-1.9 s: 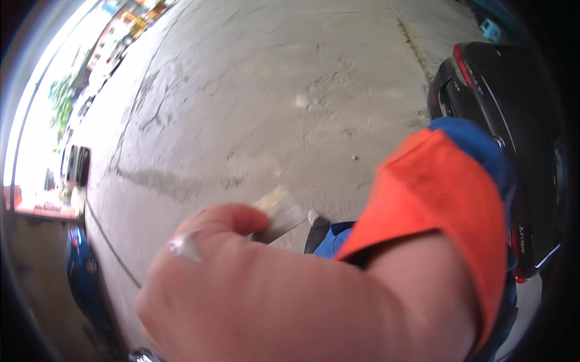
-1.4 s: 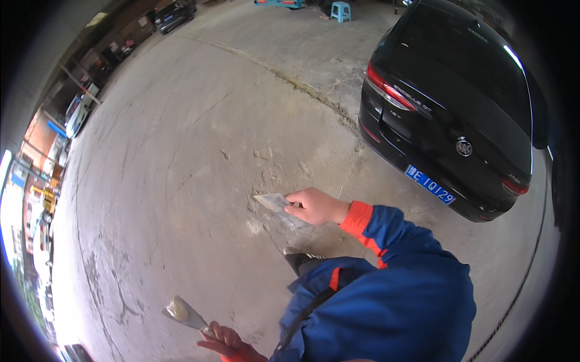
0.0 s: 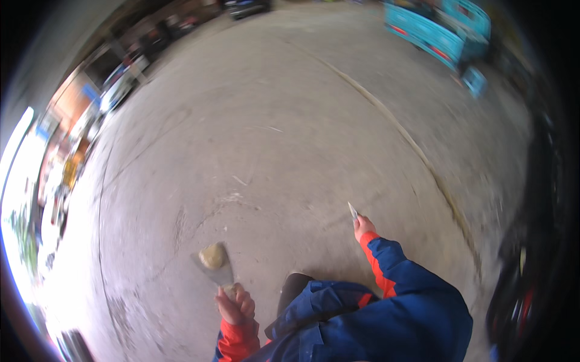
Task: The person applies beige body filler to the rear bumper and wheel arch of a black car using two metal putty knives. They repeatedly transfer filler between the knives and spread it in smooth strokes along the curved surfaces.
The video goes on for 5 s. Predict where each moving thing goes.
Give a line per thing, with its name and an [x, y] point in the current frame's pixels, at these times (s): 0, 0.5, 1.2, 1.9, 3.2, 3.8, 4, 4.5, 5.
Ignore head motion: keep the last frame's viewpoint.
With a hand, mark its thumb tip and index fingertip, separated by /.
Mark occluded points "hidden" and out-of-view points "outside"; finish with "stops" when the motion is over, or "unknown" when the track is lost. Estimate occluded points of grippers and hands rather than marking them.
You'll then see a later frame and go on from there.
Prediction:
putty knife with handle: [217, 270] [203, 114] [199, 66] [200, 40] [193, 33] [194, 29] stops
wide flat metal spreader: [353, 214] [347, 179] [248, 61] hidden [224, 35] [229, 34] [222, 31] [210, 27] [207, 23]
left hand: [211, 295]/[228, 284] [193, 121]/[208, 127] [196, 70]/[201, 70] [196, 41]/[202, 43] [190, 34]/[195, 34] [191, 30]/[195, 30] stops
right hand: [358, 223]/[359, 222] [351, 169]/[354, 166] [254, 65]/[255, 65] [266, 67]/[269, 68] [224, 35]/[225, 35] [227, 35]/[228, 36] [228, 37]/[229, 38] [211, 27]/[212, 28] [221, 31]/[222, 32]

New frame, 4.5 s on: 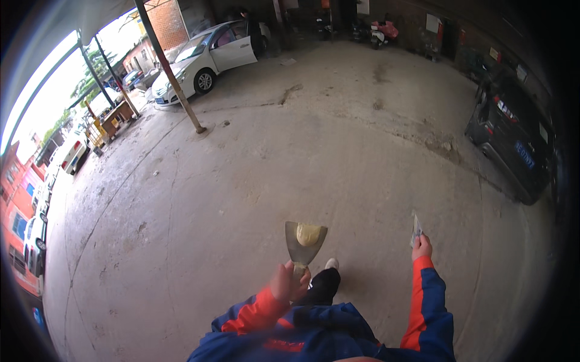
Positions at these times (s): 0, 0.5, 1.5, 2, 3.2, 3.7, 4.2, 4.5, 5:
putty knife with handle: [304, 248] [368, 124] [421, 70] [425, 60] [448, 57] [460, 59] [467, 64] [469, 63] [471, 66]
wide flat metal spreader: [416, 228] [432, 152] [430, 63] [436, 62] [451, 59] [461, 68] [466, 62] stops
left hand: [277, 264]/[307, 267] [355, 124]/[366, 141] [415, 64]/[418, 73] [418, 53]/[424, 62] [445, 53]/[446, 58] [457, 55]/[458, 60] [463, 61]/[464, 63] [465, 61]/[468, 62] [466, 64]/[469, 65]
right hand: [416, 242]/[417, 243] [417, 275]/[417, 277] [431, 66]/[430, 61] [438, 60]/[435, 62] [452, 59]/[452, 61] [464, 69]/[462, 69] [464, 62]/[466, 61] stops

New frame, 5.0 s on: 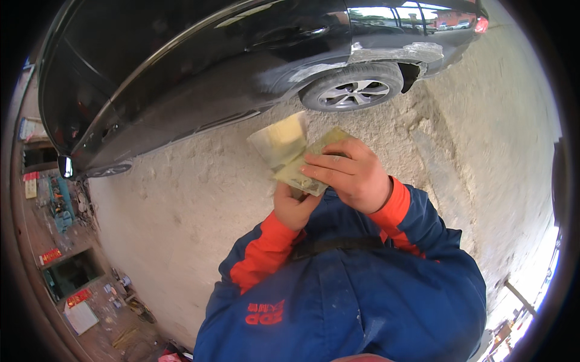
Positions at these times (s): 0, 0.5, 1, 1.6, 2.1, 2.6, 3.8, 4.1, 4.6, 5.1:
putty knife with handle: [283, 148] [217, 110] [236, 108] [260, 126] [259, 134] [260, 136] [260, 135] [273, 131] [285, 126] [272, 117]
wide flat metal spreader: [314, 163] [342, 103] [326, 100] [311, 87] [299, 74] [310, 75] [319, 73] [325, 101] [293, 119] [285, 119]
left hand: [318, 187]/[305, 167] [244, 144]/[234, 133] [261, 126]/[257, 112] [277, 140]/[271, 132] [276, 146]/[270, 143] [276, 147]/[270, 146] [272, 148]/[268, 142] [267, 138]/[281, 141] [279, 135]/[282, 140] [271, 131]/[282, 129]
right hand: [333, 178]/[310, 163] [350, 107]/[348, 98] [323, 109]/[324, 98] [305, 93]/[297, 94] [297, 79]/[288, 80] [307, 81]/[299, 80] [315, 78]/[308, 76] [319, 105]/[321, 98] [299, 121]/[290, 116] [289, 127]/[282, 119]

